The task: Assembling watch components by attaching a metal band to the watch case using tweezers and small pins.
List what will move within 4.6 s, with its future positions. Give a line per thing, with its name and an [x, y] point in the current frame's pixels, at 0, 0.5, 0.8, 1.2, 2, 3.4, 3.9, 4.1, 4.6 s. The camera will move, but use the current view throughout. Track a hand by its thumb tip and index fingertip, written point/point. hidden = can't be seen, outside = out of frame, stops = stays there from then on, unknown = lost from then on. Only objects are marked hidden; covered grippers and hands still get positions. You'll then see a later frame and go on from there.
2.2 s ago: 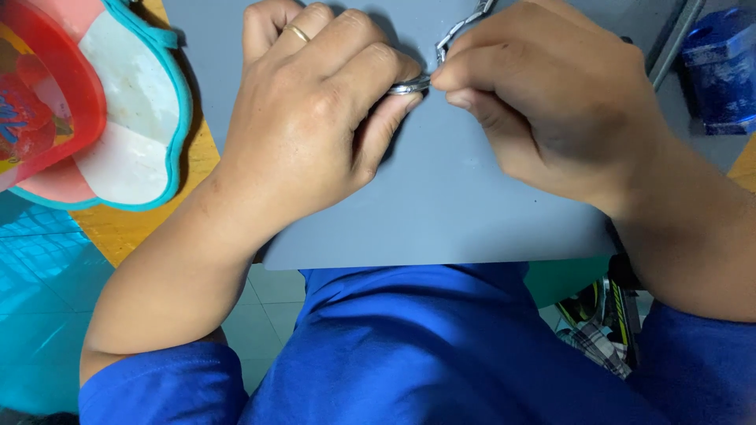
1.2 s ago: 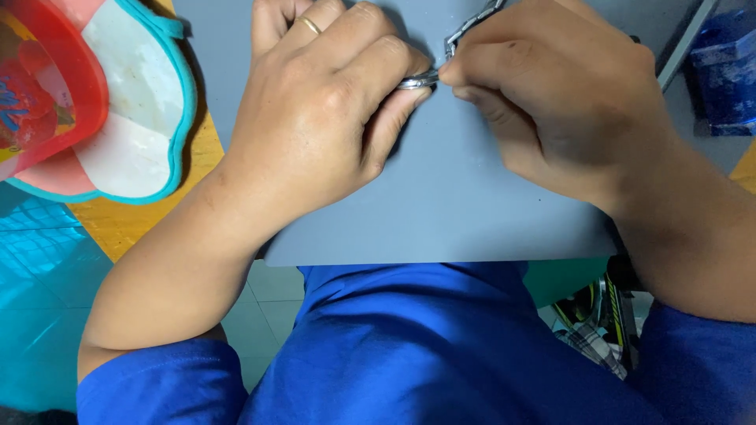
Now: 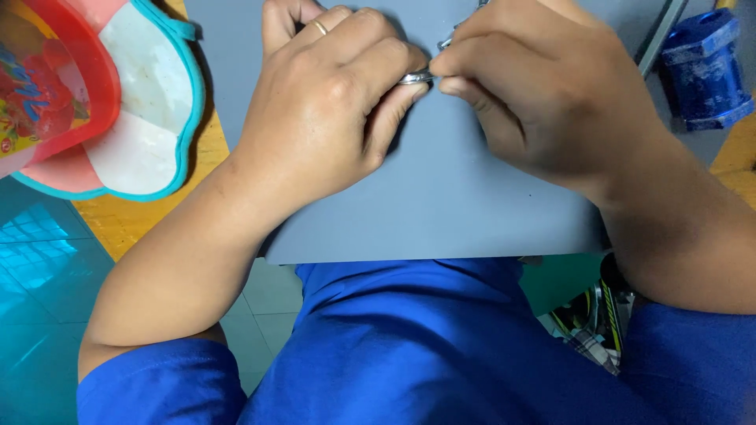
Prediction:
watch case with attached band half: [415, 78] [420, 84] [420, 89] [424, 87] [422, 90] [395, 87] [402, 89] [414, 97] [419, 104]
short metal link band half: [454, 33] [477, 19] [484, 16] outside [488, 23] [409, 36] [411, 34] [420, 43] [427, 54]
small metal pin pusher bit: hidden hidden hidden hidden [451, 87] [472, 86] stops
steel tweezers: [657, 41] [657, 41] [657, 41] [657, 41] [657, 41] hidden [614, 52] [590, 80] [574, 95]
left hand: [426, 70]/[413, 80] [425, 80]/[410, 81] [427, 87]/[409, 88] [427, 94]/[435, 75] [428, 98]/[434, 82] [393, 47]/[391, 70] [393, 55]/[404, 70] [398, 69]/[409, 75] [405, 82]/[421, 86]
right hand: [445, 76]/[447, 74] [445, 80]/[459, 82] [433, 91]/[476, 89] [450, 90]/[453, 87] [463, 79]/[498, 67] [526, 24]/outside [529, 83]/[609, 31] [508, 107]/[590, 67] [500, 104]/[570, 88]

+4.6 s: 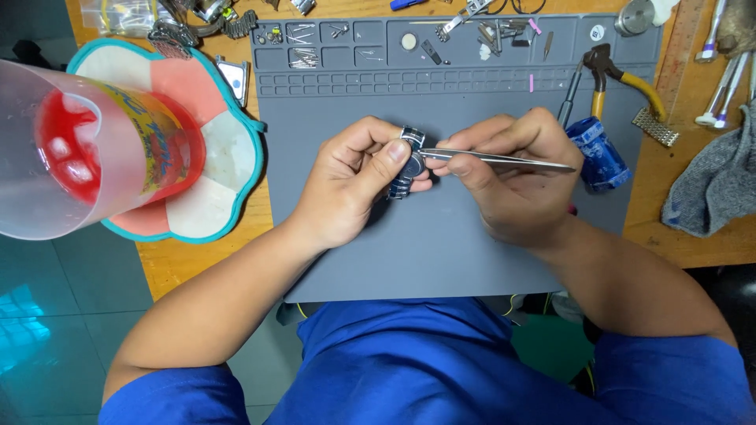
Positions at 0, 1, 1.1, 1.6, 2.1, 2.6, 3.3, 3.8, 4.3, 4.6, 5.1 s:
watch case with attached band half: [410, 163] [398, 150] [405, 157] [413, 163] [414, 170] [412, 172] [415, 175] [411, 181] [406, 170] [410, 175] [418, 178]
short metal link band half: [413, 137] [399, 109] [402, 132] [414, 139] [417, 139] [411, 140] [416, 144] [417, 148] [409, 145] [421, 145] [422, 153]
steel tweezers: [499, 159] [513, 157] [504, 162] [498, 167] [504, 179] [507, 164] [509, 176] [507, 195] [510, 199] [509, 204] [507, 206]
left hand: [402, 151]/[411, 154] [385, 138]/[393, 139] [392, 142]/[402, 147] [403, 153]/[414, 152] [404, 157]/[416, 159] [404, 158]/[410, 164] [405, 162]/[414, 164] [402, 165]/[413, 174] [391, 158]/[402, 164] [395, 155]/[413, 163] [406, 164]/[422, 166]
right hand: [454, 162]/[489, 152] [472, 160]/[507, 148] [461, 167]/[498, 152] [454, 167]/[489, 153] [457, 169]/[496, 163] [467, 161]/[498, 154] [461, 173]/[493, 164] [463, 185]/[489, 173] [468, 202]/[510, 181] [465, 209]/[502, 182] [459, 202]/[493, 186]

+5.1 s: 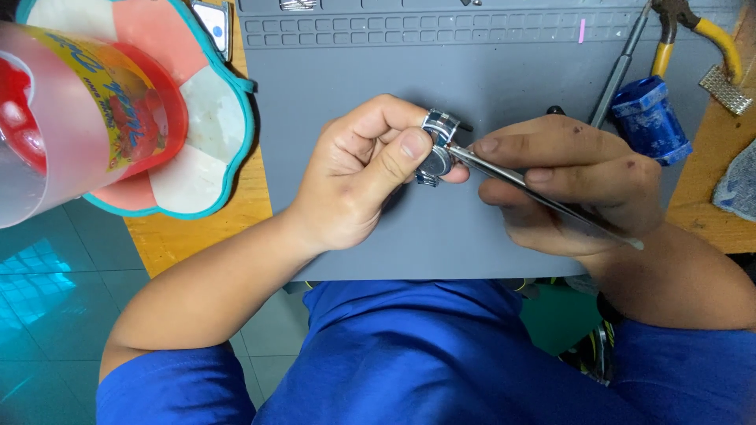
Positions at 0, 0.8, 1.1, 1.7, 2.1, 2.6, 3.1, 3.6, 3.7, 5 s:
watch case with attached band half: [435, 158] [399, 121] [382, 121] [374, 122] [395, 159] [417, 147] [424, 139] [391, 126] [395, 131] [421, 146]
short metal link band half: [441, 125] [356, 44] stops
small metal pin pusher bit: [465, 126] [465, 126] [465, 126] [465, 126] [465, 126] [465, 126] [465, 126] [465, 126] [466, 128] [478, 145]
steel tweezers: [545, 196] [623, 110] [593, 101] [578, 47] [569, 50] [520, 58] [505, 96] [489, 98] stops
thin watch band pin: hidden [486, 105] [466, 103] [485, 69] stops
left hand: [421, 141]/[440, 142] [402, 111]/[413, 95] [389, 105]/[406, 90] [366, 123]/[397, 83] [376, 172]/[406, 147] [414, 151]/[439, 121] [414, 139]/[437, 102] [391, 142]/[388, 103] [394, 144]/[388, 108] [421, 151]/[417, 128]
right hand: [484, 187]/[532, 173] [567, 96]/[618, 88] [533, 89]/[581, 85] [532, 34]/[541, 33] [549, 50]/[555, 24] [526, 68]/[523, 59] [513, 104]/[507, 96] [480, 128]/[489, 83] [465, 132]/[482, 110] [495, 149]/[489, 129]

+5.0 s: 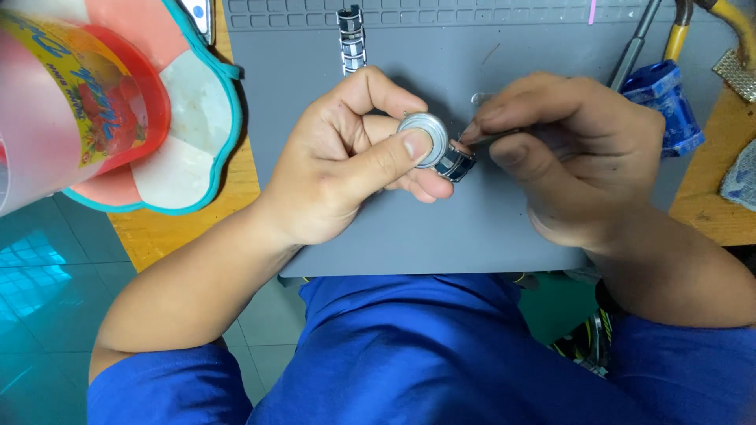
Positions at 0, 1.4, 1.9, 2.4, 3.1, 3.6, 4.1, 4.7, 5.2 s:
watch case with attached band half: [422, 139] [427, 146] [430, 151] [429, 153] [429, 152] [429, 152] [429, 152] [428, 154] [435, 167]
small metal pin pusher bit: [482, 138] [507, 140] [493, 150] [487, 150] [487, 147] [487, 147] [485, 147] [472, 147] [485, 167]
left hand: [422, 146]/[418, 121] [447, 173]/[447, 137] [448, 170]/[453, 139] [449, 173]/[454, 143] [448, 170]/[453, 143] [448, 169]/[452, 142] [448, 170]/[452, 142] [450, 166]/[455, 148] [455, 179]/[460, 167]
right hand: [502, 143]/[496, 121] [505, 151]/[501, 130] [491, 165]/[485, 144] [490, 162]/[485, 141] [488, 161]/[486, 142] [489, 161]/[486, 142] [488, 160]/[486, 142] [477, 155]/[480, 148] [495, 180]/[476, 177]

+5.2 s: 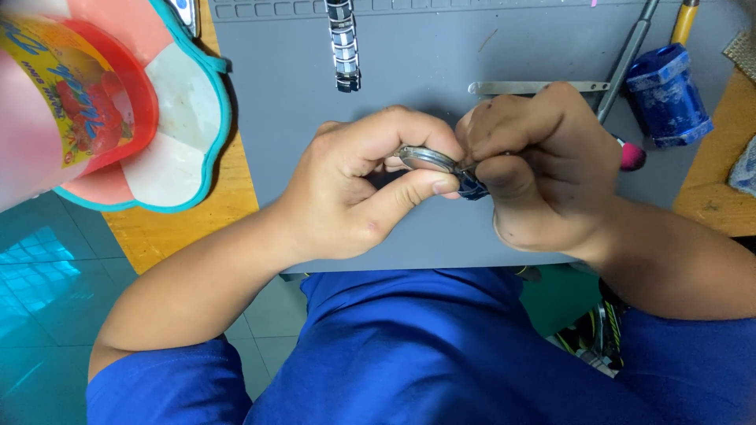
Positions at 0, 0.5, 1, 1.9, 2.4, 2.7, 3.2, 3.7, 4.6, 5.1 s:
watch case with attached band half: [428, 159] [432, 157] [428, 154] [415, 140] [421, 158] [418, 158] [418, 156] [422, 158] [416, 161] [421, 150]
small metal pin pusher bit: [478, 159] [481, 157] [480, 153] [492, 129] [482, 158] [483, 161] [473, 156] [474, 149] [451, 66] [439, 24]
left hand: [449, 173]/[454, 160] [453, 174]/[459, 156] [452, 166]/[454, 152] [433, 149]/[444, 134] [435, 167]/[445, 159] [437, 170]/[446, 160] [438, 168]/[443, 159] [443, 170]/[447, 162] [422, 168]/[448, 153] [430, 156]/[449, 139]
right hand: [491, 172]/[472, 169] [488, 171]/[472, 176] [477, 164]/[465, 181] [489, 140]/[494, 116] [473, 166]/[478, 146] [468, 169]/[473, 153] [469, 163]/[468, 148] [472, 160]/[470, 148] [482, 94]/[459, 61] [461, 177]/[466, 170]

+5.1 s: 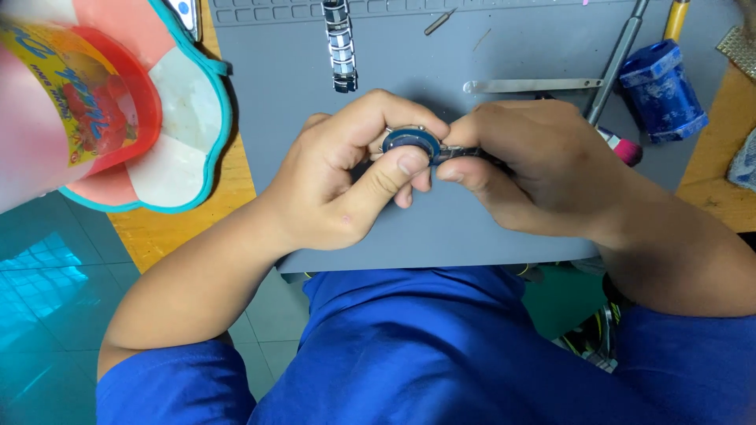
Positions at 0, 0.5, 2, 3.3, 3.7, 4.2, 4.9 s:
watch case with attached band half: [411, 145] [412, 144] [394, 140] [397, 137] [400, 135] [397, 140] [391, 139]
steel tweezers: [533, 85] [533, 85] [533, 85] [458, 134] [488, 91] stops
blue plastic holder block: [663, 92] [663, 92] [663, 92] [663, 92] [663, 92] [445, 177] [383, 159]
left hand: [418, 150]/[437, 134] [413, 133]/[416, 164] [380, 136]/[370, 143] [392, 132]/[397, 125] [392, 133]/[394, 128] [390, 143]/[385, 134] [377, 132]/[363, 146]
right hand: [450, 171]/[457, 165] [449, 170]/[457, 160] [558, 65]/[558, 36] [492, 160]/[469, 123] [632, 122]/[688, 63] [482, 189]/[499, 126] [439, 174]/[452, 113]

